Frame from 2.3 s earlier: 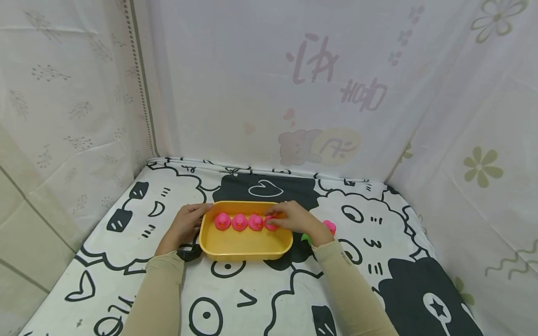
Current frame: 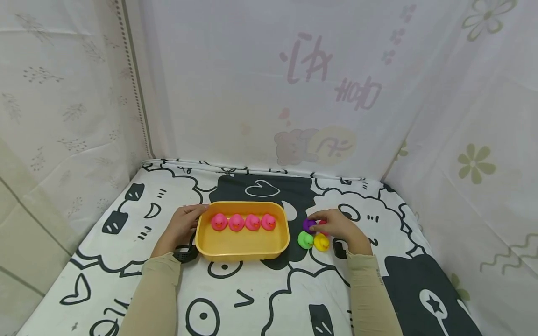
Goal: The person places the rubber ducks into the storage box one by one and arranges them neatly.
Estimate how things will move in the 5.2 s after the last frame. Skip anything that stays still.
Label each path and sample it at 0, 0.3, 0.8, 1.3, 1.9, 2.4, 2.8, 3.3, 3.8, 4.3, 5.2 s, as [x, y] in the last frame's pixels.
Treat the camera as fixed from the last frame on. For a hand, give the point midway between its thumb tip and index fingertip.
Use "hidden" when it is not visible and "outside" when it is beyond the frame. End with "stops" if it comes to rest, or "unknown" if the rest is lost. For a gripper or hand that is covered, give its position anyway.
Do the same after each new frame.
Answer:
purple rubber duck: [309, 226] [309, 226] [310, 226] [310, 226] [309, 225] [306, 223] [303, 219] [290, 214] [258, 220] [235, 228] [221, 237]
right hand: [303, 226] [303, 226] [303, 226] [304, 226] [303, 226] [301, 223] [299, 220] [286, 214] [253, 221] [227, 230] [211, 239]

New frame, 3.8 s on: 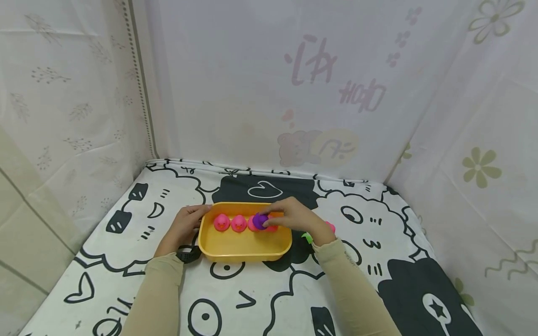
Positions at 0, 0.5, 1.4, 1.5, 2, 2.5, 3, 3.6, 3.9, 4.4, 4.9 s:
purple rubber duck: [261, 221] [238, 229] [223, 237] stops
right hand: [255, 222] [230, 231] [214, 240] [213, 241] [213, 243] [211, 244] [212, 243] [215, 240] [224, 235] [245, 228] [288, 213]

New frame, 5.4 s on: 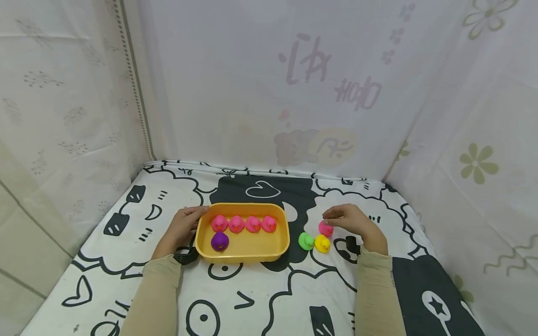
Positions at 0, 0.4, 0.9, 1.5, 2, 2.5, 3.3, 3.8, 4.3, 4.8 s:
pink rubber duck: [325, 229] [326, 228] [325, 228] [321, 221] [314, 213] [303, 212] [276, 218] [253, 225] [241, 238] [237, 241]
right hand: [317, 220] [321, 226] [321, 227] [316, 219] [311, 213] [299, 212] [270, 217] [247, 225] [232, 237] [227, 240]

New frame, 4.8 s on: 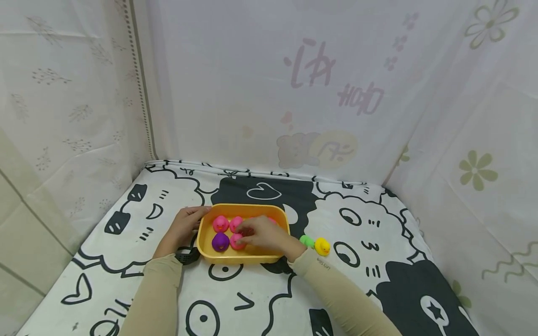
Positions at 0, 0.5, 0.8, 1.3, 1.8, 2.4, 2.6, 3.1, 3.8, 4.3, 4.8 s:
right hand: [228, 241] [228, 243] [229, 243] [235, 237] [257, 225] [288, 226] [295, 229] [301, 238] [302, 245] [301, 243] [300, 241]

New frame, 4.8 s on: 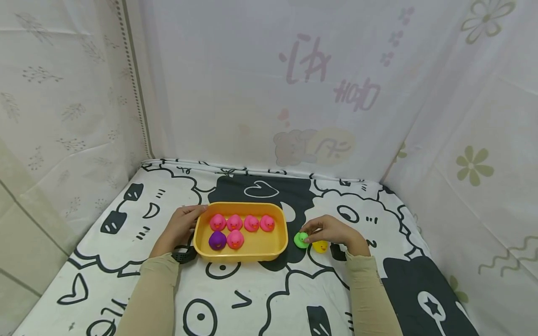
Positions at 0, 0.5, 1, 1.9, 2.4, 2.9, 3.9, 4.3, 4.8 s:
green rubber duck: [301, 240] [300, 235] [297, 224] [266, 228] [253, 238] stops
right hand: [297, 239] [295, 234] [294, 225] [261, 227] [245, 238] [244, 241] [244, 242] [244, 242] [244, 238]

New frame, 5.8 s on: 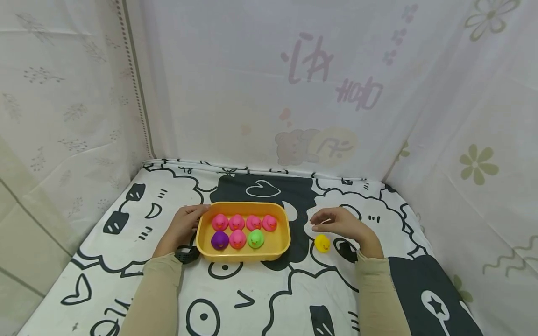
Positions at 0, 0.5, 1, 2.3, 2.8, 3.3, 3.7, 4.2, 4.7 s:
yellow rubber duck: [322, 244] [323, 244] [322, 244] [308, 227] [289, 225] [271, 231] [270, 237] stops
right hand: [306, 227] [317, 242] [318, 244] [304, 225] [285, 224] [264, 232] [262, 237] stops

